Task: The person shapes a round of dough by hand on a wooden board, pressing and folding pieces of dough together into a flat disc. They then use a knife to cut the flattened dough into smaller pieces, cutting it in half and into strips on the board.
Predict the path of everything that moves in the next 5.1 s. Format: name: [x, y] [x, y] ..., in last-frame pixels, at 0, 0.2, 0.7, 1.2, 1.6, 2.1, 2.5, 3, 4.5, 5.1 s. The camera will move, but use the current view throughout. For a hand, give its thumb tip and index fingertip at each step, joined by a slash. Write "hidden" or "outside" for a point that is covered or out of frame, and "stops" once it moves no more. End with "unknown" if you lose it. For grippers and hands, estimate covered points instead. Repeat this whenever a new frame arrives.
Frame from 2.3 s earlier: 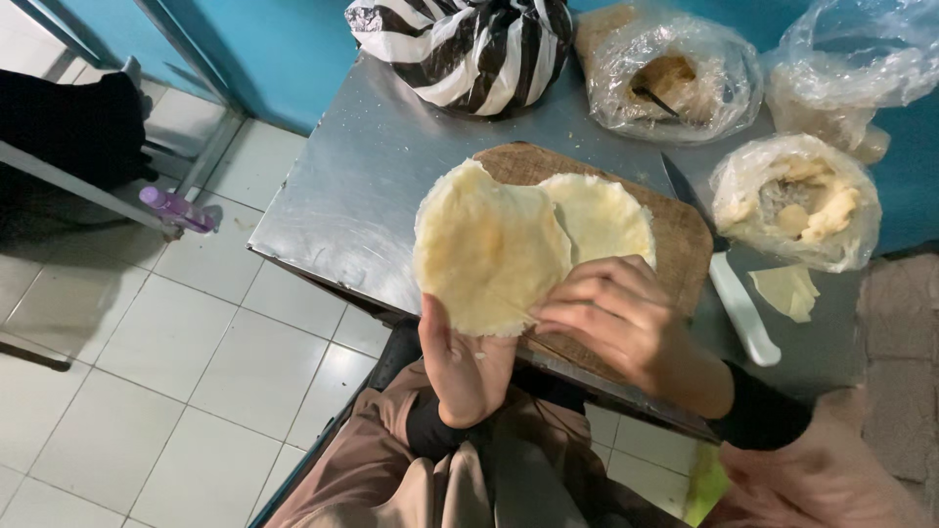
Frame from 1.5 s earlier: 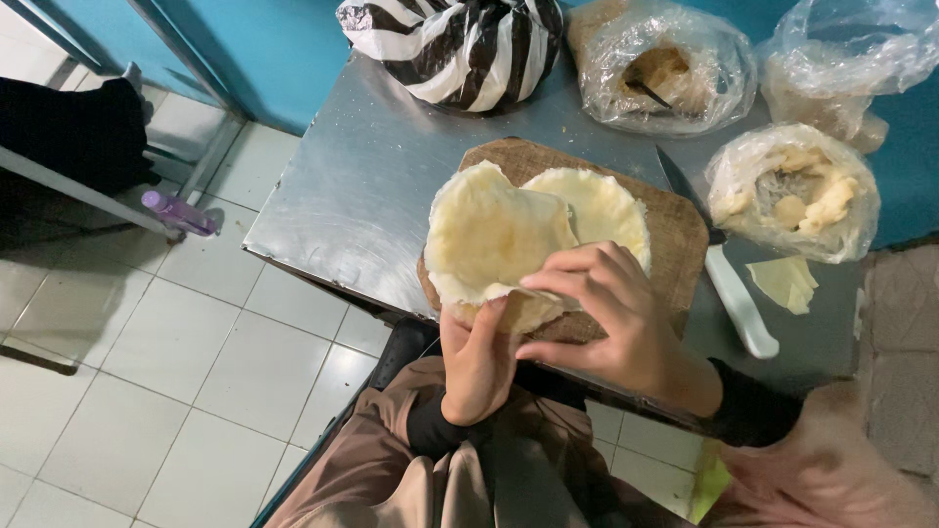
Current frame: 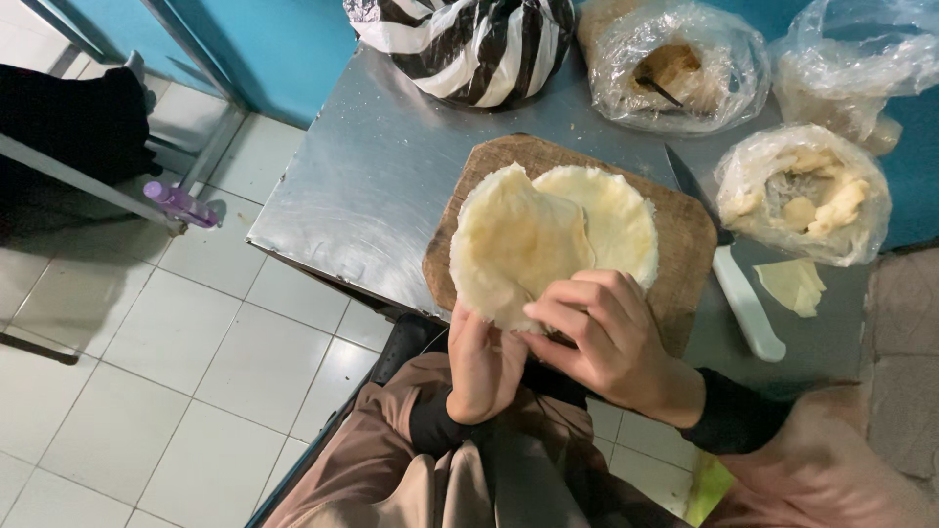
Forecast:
stack of thin round dough wrappers: [516, 249] [515, 267] [457, 230] [384, 194] [380, 192] [400, 209] [435, 238] stops
thin round dough wrapper: hidden [526, 244] [732, 150] [660, 103] [555, 208] [570, 217] stops
left hand: [489, 298]/[497, 264] [491, 297]/[503, 263] [420, 276]/[417, 227] [354, 238]/[354, 191] [348, 240]/[352, 195] [322, 271]/[373, 203] [384, 329]/[427, 281] [427, 359]/[464, 270] [455, 306]/[455, 262] [455, 318]/[460, 276]
right hand: [528, 328]/[525, 299] [563, 299]/[564, 285] [797, 104]/[795, 84] [641, 82]/[646, 64] [527, 214]/[515, 185] [511, 242]/[507, 223] [484, 332]/[448, 304] [476, 333]/[455, 308] [446, 289]/[448, 267] [417, 310]/[411, 277]

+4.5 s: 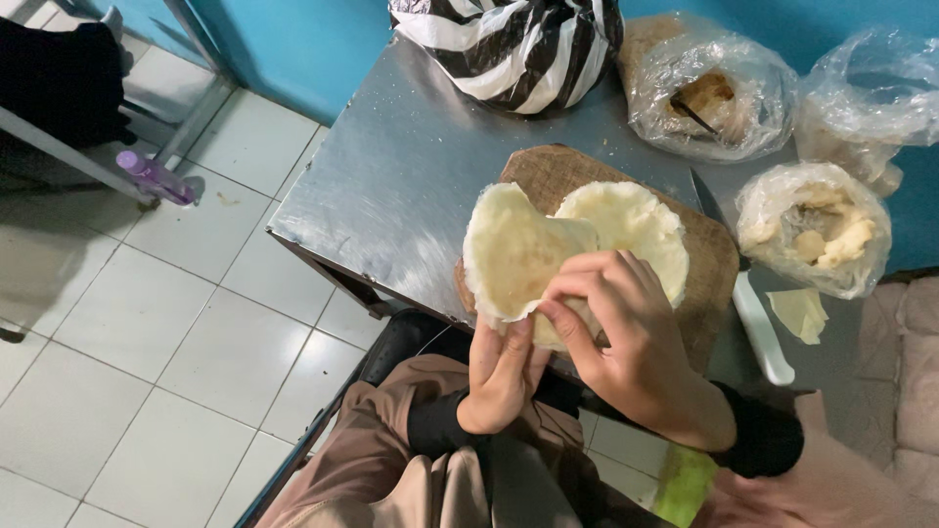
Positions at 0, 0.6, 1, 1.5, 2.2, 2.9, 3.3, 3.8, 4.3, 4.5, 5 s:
stack of thin round dough wrappers: [522, 264] [520, 260] [522, 261] [519, 261] [525, 274] [509, 275] [507, 267] [514, 294] [535, 291] [538, 304] [546, 297]
thin round dough wrapper: hidden hidden hidden hidden hidden hidden hidden [547, 294] [577, 270] [588, 279] [661, 255]
left hand: [520, 322]/[518, 279] [517, 333]/[521, 293] [514, 322]/[526, 289] [480, 309]/[518, 298] [505, 333]/[527, 307] [471, 326]/[522, 323] [472, 341]/[525, 331] [460, 322]/[508, 258] [480, 327]/[530, 259] [467, 324]/[524, 251] [459, 332]/[510, 256]
right hand: [543, 310]/[553, 291] [520, 329]/[525, 298] [525, 304]/[534, 285] [515, 310]/[523, 297] [505, 333]/[539, 275] [530, 317]/[540, 309] [514, 330]/[543, 314] [583, 263]/[584, 263] [578, 272]/[586, 274] [610, 262]/[621, 262] [716, 209]/[722, 227]

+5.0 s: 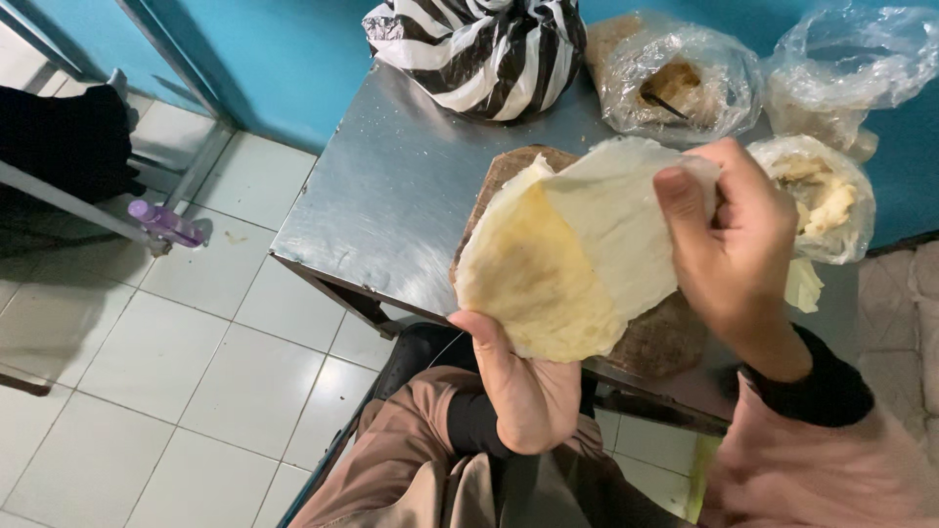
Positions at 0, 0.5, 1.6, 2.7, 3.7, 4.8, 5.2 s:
stack of thin round dough wrappers: [531, 276] [534, 300] [409, 290] [420, 299] [532, 247] [685, 201] [679, 205]
thin round dough wrapper: [624, 220] [769, 185] [610, 223] [642, 209] stops
left hand: [454, 315]/[495, 243] [424, 356]/[467, 288] [348, 332]/[364, 268] [361, 337]/[385, 275] [459, 248]/[518, 210] [709, 263]/[697, 199] [689, 284]/[666, 187]
right hand: [668, 173]/[680, 192] [864, 134]/[850, 139] [600, 223]/[614, 216] [593, 263]/[604, 254] [598, 253]/[602, 240] [713, 280]/[718, 261] [696, 264]/[702, 249]

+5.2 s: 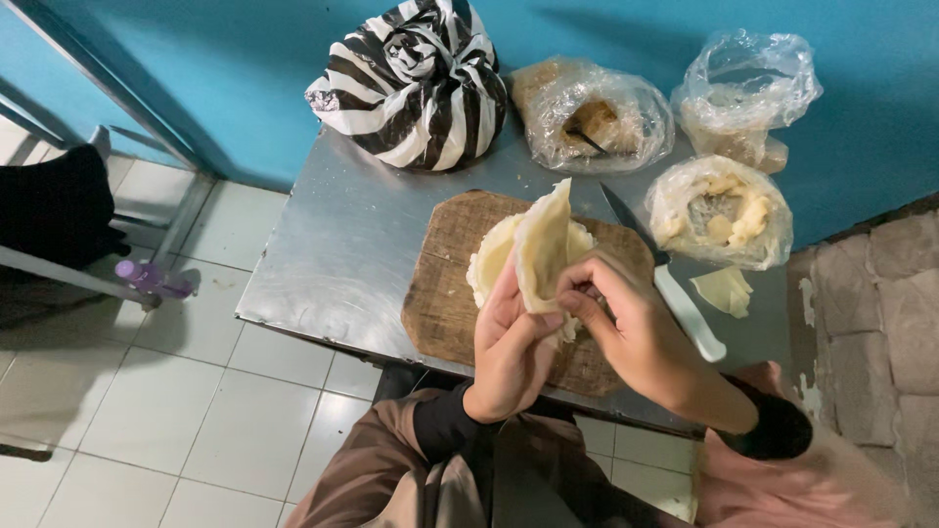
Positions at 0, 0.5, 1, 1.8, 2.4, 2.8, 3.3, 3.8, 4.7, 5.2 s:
stack of thin round dough wrappers: [543, 252] [500, 241] [488, 245] [475, 249] [465, 256] [486, 249] [494, 263] [536, 279] [534, 286] [540, 292]
left hand: [553, 321]/[536, 235] [485, 288]/[505, 242] [468, 277]/[490, 239] [452, 292]/[471, 245] [441, 317]/[464, 250] [435, 269]/[473, 215] [490, 276]/[464, 220] [545, 294]/[549, 278] [530, 296]/[528, 257] [548, 297]/[549, 293]
right hand: [562, 302]/[566, 289] [538, 277]/[538, 272] [520, 273]/[528, 263] [513, 244]/[520, 248] [485, 264]/[498, 263] [515, 256]/[522, 261] [530, 275]/[520, 257] [537, 281]/[552, 252] [553, 281]/[559, 265] [537, 298]/[552, 257]

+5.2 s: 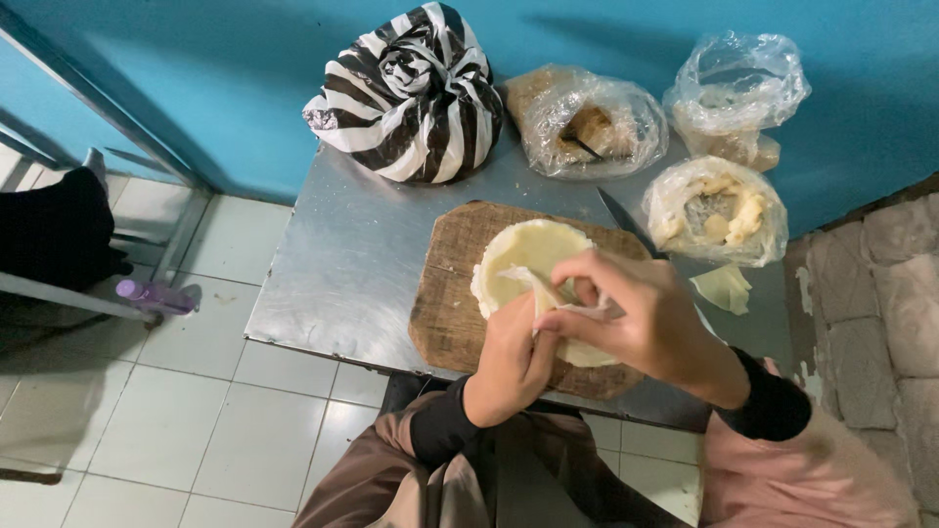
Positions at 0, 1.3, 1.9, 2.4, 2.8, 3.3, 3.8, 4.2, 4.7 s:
stack of thin round dough wrappers: [555, 311] [470, 416] [341, 407] [354, 396] [410, 375] [550, 321] [546, 309] [558, 309] [579, 307]
thin round dough wrapper: hidden [638, 234] [599, 188] [533, 273] [543, 270] stops
left hand: [562, 315]/[562, 310] [428, 401]/[433, 376] [325, 421]/[339, 411] [330, 412]/[348, 395] [378, 353]/[412, 330] [508, 305]/[540, 302] [538, 335]/[538, 297] [573, 331]/[563, 318] [591, 329]/[584, 316]
right hand: [553, 319]/[565, 276] [669, 161]/[669, 169] [593, 177]/[604, 174] [507, 277]/[514, 258] [530, 297]/[534, 287] [555, 395]/[579, 346] [588, 352]/[600, 322] [579, 341]/[596, 295] [604, 291]/[594, 291]

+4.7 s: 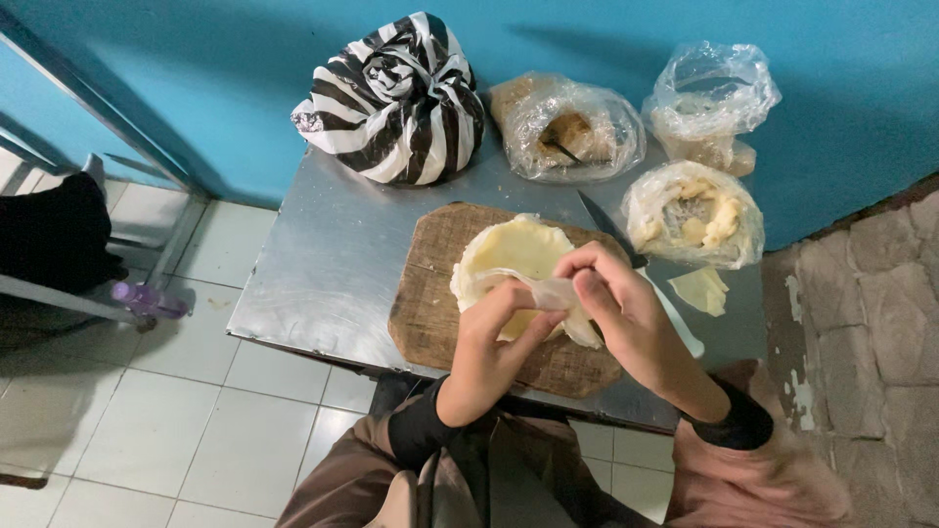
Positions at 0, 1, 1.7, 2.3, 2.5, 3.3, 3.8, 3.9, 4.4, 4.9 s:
left hand: [557, 319]/[549, 306] [559, 326]/[534, 318] [532, 304]/[536, 287] [538, 304]/[542, 277] [529, 321]/[528, 280] [513, 287]/[524, 273] [516, 287]/[521, 266] [507, 283]/[518, 265] [521, 291]/[508, 289] [559, 309]/[547, 301]
right hand: [570, 282]/[561, 282] [560, 299]/[560, 290] [557, 314]/[552, 298] [560, 295]/[566, 291] [567, 313]/[574, 311] [552, 295]/[548, 284] [550, 290]/[553, 289] [553, 287]/[554, 287] [564, 291]/[568, 298] [578, 275]/[570, 283]

